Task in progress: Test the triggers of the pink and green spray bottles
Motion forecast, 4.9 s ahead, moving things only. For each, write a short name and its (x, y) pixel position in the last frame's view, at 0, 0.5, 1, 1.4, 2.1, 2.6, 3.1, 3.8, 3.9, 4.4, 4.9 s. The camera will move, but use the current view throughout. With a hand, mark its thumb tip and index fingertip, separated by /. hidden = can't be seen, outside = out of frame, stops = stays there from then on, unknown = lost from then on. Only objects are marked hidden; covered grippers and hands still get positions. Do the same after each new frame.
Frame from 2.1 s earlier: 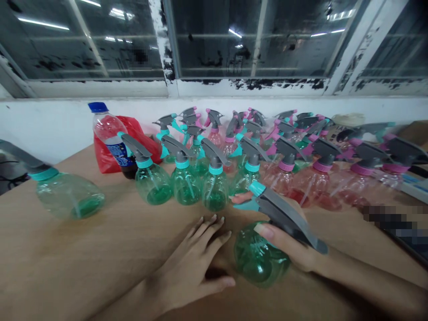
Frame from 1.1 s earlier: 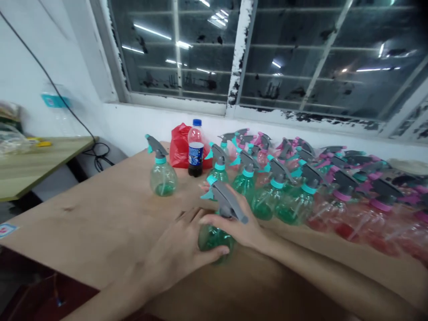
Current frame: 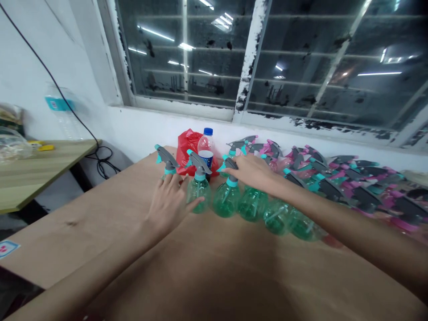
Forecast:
green spray bottle with grey and teal trigger: (227, 193) (266, 255) (345, 288) (352, 281) (363, 269) stops
left hand: (201, 196)/(193, 178) (281, 303)/(263, 239) outside/(339, 275) outside/(326, 257) (320, 304)/(311, 256) (321, 302)/(309, 257) (319, 301)/(311, 257) stops
right hand: (224, 169)/(233, 175) (271, 229)/(283, 229) (401, 319)/(365, 247) (379, 256)/(360, 239) (363, 245)/(353, 231) (360, 245)/(350, 230) (360, 245)/(351, 233) (364, 246)/(356, 238) (362, 245)/(353, 231) (359, 245)/(350, 230) (361, 246)/(349, 231)

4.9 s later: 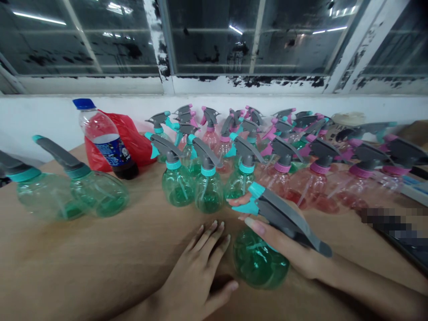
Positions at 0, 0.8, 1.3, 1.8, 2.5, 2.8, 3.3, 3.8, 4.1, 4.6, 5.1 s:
right hand: (247, 224)/(237, 208) (247, 221)/(241, 218) (247, 221)/(238, 205) (248, 221)/(238, 205) (247, 220)/(239, 207) (251, 217)/(244, 219) (247, 218)/(238, 202) (247, 219)/(238, 204) (246, 218)/(238, 203) (249, 221)/(244, 212) (249, 216)/(240, 200)

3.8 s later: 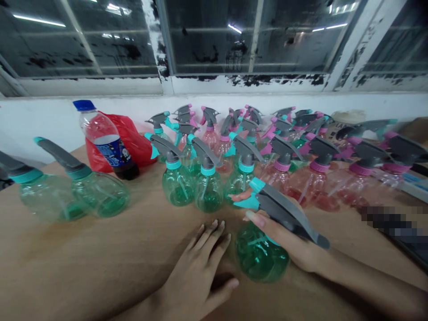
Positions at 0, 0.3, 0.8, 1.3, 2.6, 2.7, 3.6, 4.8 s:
green spray bottle with grey and teal trigger: (263, 239) (263, 239) (265, 240) (264, 237) (131, 241) (134, 222) (132, 190) (134, 187)
green spray bottle with grey and teal trigger: (177, 177) (177, 177) (177, 177) (177, 177) (177, 177) (177, 177) (171, 191) (255, 242)
right hand: (247, 217)/(238, 203) (246, 216)/(237, 202) (249, 219)/(244, 211) (248, 214)/(239, 199) (63, 278)/(84, 216) (93, 234)/(106, 193) (141, 162)/(159, 155) (247, 250)/(238, 200)

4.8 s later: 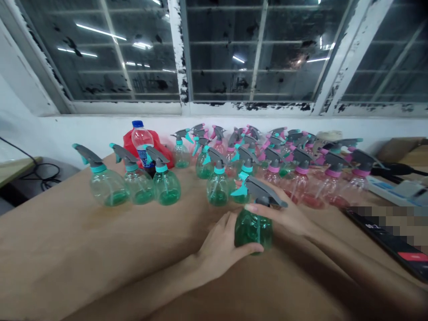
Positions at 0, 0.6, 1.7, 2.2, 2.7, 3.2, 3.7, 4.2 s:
green spray bottle with grey and teal trigger: (254, 221) (247, 214) stops
left hand: (261, 249)/(246, 211) (234, 239)/(228, 209) (228, 240)/(225, 218) (227, 240)/(227, 217) (227, 239)/(227, 218) (227, 239)/(227, 217) (227, 238)/(228, 217) (227, 240)/(228, 221)
right hand: (247, 208)/(241, 182) (237, 191)/(229, 181) (236, 188)/(233, 190) (236, 190)/(231, 182) (235, 190)/(230, 182) (235, 192)/(229, 180) (237, 192)/(234, 194) (236, 193)/(229, 186)

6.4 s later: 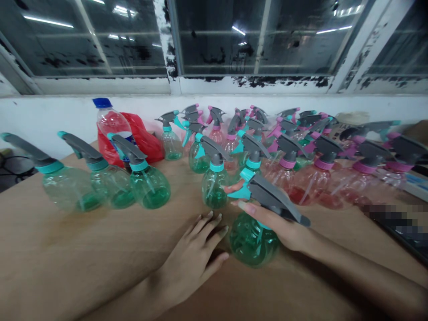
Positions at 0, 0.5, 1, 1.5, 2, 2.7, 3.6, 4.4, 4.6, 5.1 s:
green spray bottle with grey and teal trigger: (256, 228) (256, 228) (256, 228) (257, 229) (256, 228) (257, 228) (255, 228) (182, 226) (178, 220) (180, 188)
left hand: (226, 255)/(228, 230) (227, 254)/(228, 230) (227, 254)/(230, 231) (227, 253)/(230, 229) (226, 255)/(228, 230) (225, 253)/(229, 230) (232, 262)/(228, 224) (189, 256)/(176, 211) (173, 255)/(159, 203) (102, 206)/(85, 201)
right hand: (239, 207)/(229, 194) (239, 207)/(228, 193) (241, 206)/(233, 197) (242, 208)/(230, 195) (242, 207)/(232, 196) (242, 206)/(233, 197) (241, 206)/(236, 202) (151, 228)/(176, 201) (162, 230)/(182, 203) (167, 187)/(184, 173)

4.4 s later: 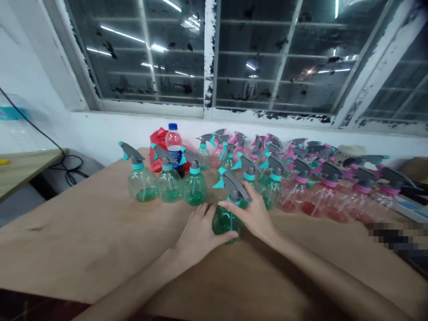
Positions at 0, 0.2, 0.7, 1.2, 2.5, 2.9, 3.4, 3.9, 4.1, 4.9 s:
green spray bottle with grey and teal trigger: (228, 212) (223, 209) (220, 188) (219, 183) (219, 176) stops
green spray bottle with grey and teal trigger: (249, 181) (249, 181) (249, 181) (249, 181) (249, 181) (246, 186) (248, 194) (325, 230) (331, 231) (305, 207)
left hand: (235, 233)/(222, 202) (224, 230)/(210, 195) (171, 193)/(158, 189) (189, 196)/(175, 190) (169, 209)/(167, 209) (250, 197)/(233, 181) (257, 200)/(235, 184) (332, 257)/(295, 224) (342, 260)/(300, 221) (270, 239)/(268, 218)
right hand: (222, 203)/(230, 191) (221, 210)/(229, 195) (216, 185)/(225, 176) (214, 180)/(224, 170) (238, 223)/(234, 223) (293, 217)/(287, 219) (345, 247)/(338, 244) (333, 224)/(315, 192) (330, 209)/(317, 197) (293, 191)/(284, 185)

